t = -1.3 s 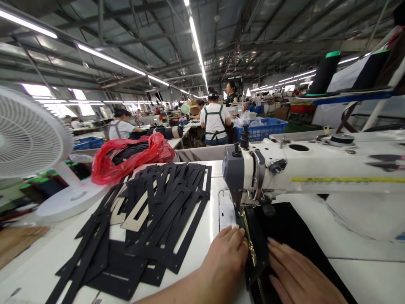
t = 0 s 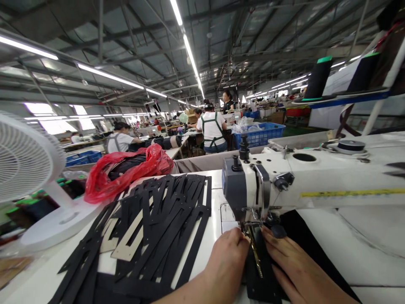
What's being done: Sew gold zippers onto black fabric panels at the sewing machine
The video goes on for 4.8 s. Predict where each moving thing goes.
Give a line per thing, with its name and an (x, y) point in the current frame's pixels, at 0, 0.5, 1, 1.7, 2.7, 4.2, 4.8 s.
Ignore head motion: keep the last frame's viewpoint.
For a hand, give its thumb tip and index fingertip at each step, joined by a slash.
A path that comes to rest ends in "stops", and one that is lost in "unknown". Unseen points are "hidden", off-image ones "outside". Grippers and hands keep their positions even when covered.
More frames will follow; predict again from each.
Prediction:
black fabric panel with gold zipper: (272, 258) (271, 259) (276, 267) (286, 255) (284, 241) (276, 230) (279, 230)
left hand: (245, 248)/(253, 247) (248, 258)/(251, 250) (253, 255)/(254, 250) (250, 278)/(259, 271) (247, 255)/(251, 257) unknown
right hand: (278, 261)/(258, 238) (264, 247)/(260, 251) (261, 239)/(258, 244) outside/(260, 292) (277, 277)/(256, 273) (267, 255)/(250, 242) (268, 255)/(252, 245)

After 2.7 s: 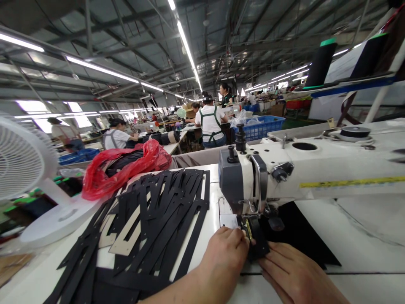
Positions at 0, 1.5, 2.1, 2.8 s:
black fabric panel with gold zipper: (282, 232) (274, 222) (277, 221) (282, 220)
right hand: (274, 268)/(254, 264) (265, 247)/(248, 235) (266, 246)/(249, 237) (266, 248)/(251, 236)

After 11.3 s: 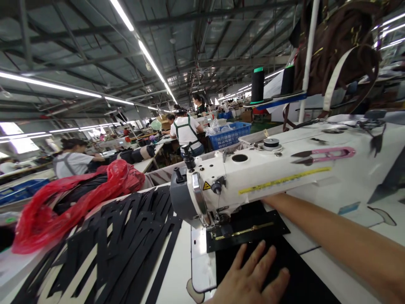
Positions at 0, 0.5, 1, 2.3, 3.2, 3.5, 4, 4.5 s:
black fabric panel with gold zipper: (259, 249) (268, 262) (261, 276) (260, 249) (265, 249) (265, 247) (264, 244) (264, 243)
left hand: (280, 302)/(288, 272) outside/(261, 283) (211, 256)/(216, 248) (214, 249)/(216, 249) (214, 246)/(214, 248) stops

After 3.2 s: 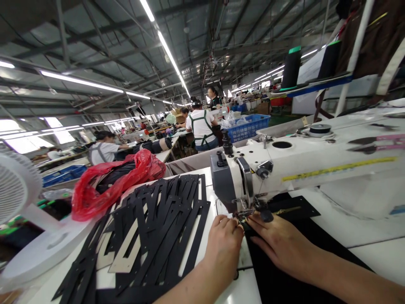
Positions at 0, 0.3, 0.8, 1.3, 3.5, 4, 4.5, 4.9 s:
black fabric panel with gold zipper: (301, 241) (301, 238) (299, 236) (299, 235) (273, 260) (289, 267) (281, 263) (295, 284)
left hand: (243, 232)/(243, 235) (242, 231)/(242, 234) (242, 231)/(242, 233) (243, 231)/(241, 232) (258, 233)/(262, 231) (259, 233)/(263, 234) (268, 239)/(270, 234) (274, 241)/(274, 238)
right hand: (257, 234)/(243, 222) (257, 233)/(243, 220) (257, 233)/(243, 221) (257, 231)/(243, 219) outside/(276, 295) unknown

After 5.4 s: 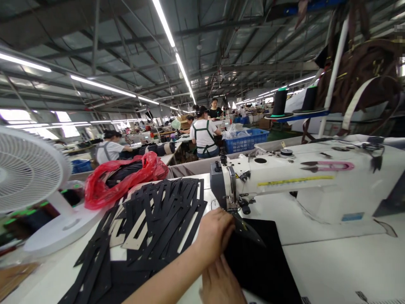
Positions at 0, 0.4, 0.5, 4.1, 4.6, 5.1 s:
black fabric panel with gold zipper: (259, 258) (263, 250) (258, 249) hidden (250, 241) (251, 240)
left hand: (232, 225)/(235, 228) (228, 244)/(232, 249) (229, 254)/(233, 256) unknown

